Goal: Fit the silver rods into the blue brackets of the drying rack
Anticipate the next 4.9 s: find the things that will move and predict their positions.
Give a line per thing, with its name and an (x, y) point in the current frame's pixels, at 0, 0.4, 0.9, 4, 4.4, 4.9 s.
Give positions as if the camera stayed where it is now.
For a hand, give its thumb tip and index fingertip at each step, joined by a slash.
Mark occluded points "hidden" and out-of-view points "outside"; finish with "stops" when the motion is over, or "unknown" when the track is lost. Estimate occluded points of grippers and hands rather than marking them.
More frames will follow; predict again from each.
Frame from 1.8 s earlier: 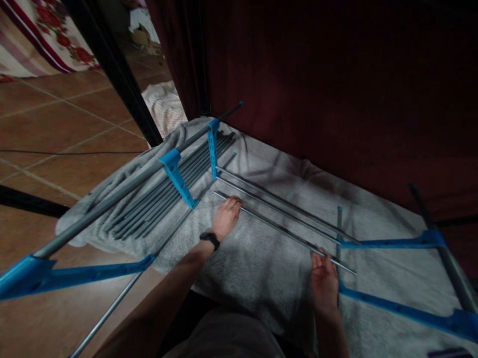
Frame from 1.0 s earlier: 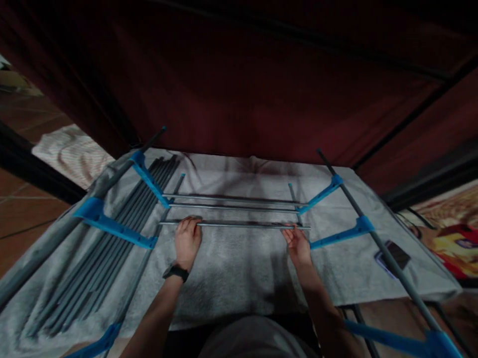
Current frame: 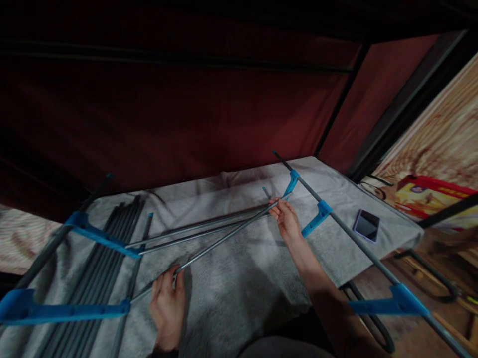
silver metal rod: (218, 242) (221, 236) (214, 233) (223, 198) stops
left hand: (180, 273)/(181, 266) (183, 268)/(181, 263) (177, 263)/(175, 257) (170, 213)/(172, 209) (169, 214)/(173, 210) (75, 232)/(70, 222)
right hand: (277, 197)/(277, 201) (278, 187)/(278, 191) (279, 184)/(280, 187) (276, 209)/(284, 203) (235, 201)/(237, 197) (229, 198)/(237, 198)

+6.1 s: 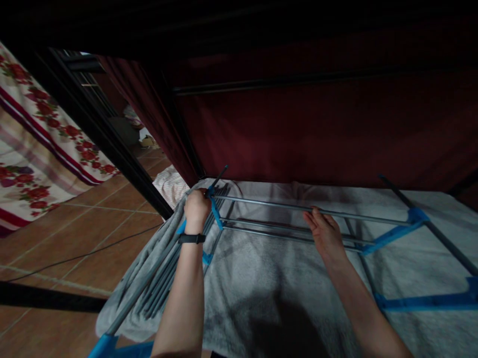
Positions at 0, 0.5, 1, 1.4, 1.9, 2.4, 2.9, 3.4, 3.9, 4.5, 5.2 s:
silver metal rod: (306, 209) (309, 211) (307, 210) (295, 206) (282, 204) (283, 204) (280, 202) (279, 203) (277, 202) (278, 201) (295, 207)
left hand: (210, 197)/(210, 190) (208, 199)/(209, 191) (205, 198)/(209, 191) (220, 192)/(219, 182) (256, 204)/(260, 202) (257, 203)/(260, 200) (255, 202)/(258, 199) (254, 202)/(257, 198) (253, 201)/(257, 198) (254, 200)/(257, 198) (212, 195)/(220, 183)
right hand: (313, 207)/(317, 217) (313, 210)/(316, 214) (311, 210)/(313, 213) (309, 204)/(309, 213) (300, 225)/(298, 227) (412, 135)/(406, 146) (402, 200)/(395, 204) (388, 201)/(390, 206) (384, 200)/(388, 206) (376, 217)/(383, 213) (381, 219)/(387, 210)

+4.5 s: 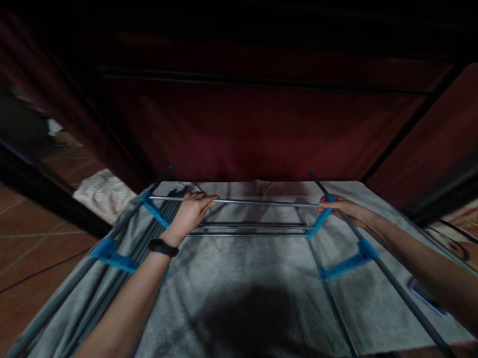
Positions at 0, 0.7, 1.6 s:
silver metal rod: (236, 202) (252, 205) (252, 205)
left hand: (213, 203)/(217, 200) (161, 203)/(172, 188) (153, 214)/(155, 210)

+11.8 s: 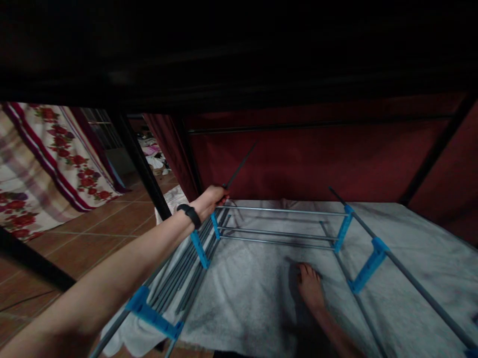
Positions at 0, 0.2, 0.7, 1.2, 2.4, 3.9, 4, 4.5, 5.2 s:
silver metal rod: hidden (253, 188) (272, 246) (270, 276) (280, 268) (270, 276) (269, 277) (262, 273) (262, 274)
right hand: (304, 277)/(295, 268) (304, 277)/(295, 268) (304, 276)/(297, 263) (311, 256)/(312, 255) unknown

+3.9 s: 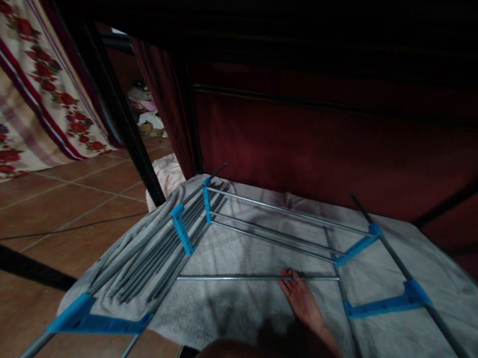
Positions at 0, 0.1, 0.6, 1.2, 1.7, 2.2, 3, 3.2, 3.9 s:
silver metal rod: (258, 277) (257, 278) (250, 274) (250, 275) (251, 276) (260, 277) (270, 272) stops
right hand: (295, 277)/(292, 276) (295, 275)/(293, 275) (294, 272)/(296, 272) (294, 273)/(294, 270) (292, 274)/(295, 270) (296, 276)/(296, 272) (313, 274)/(313, 273) (317, 274)/(317, 274) (314, 274)/(317, 275)

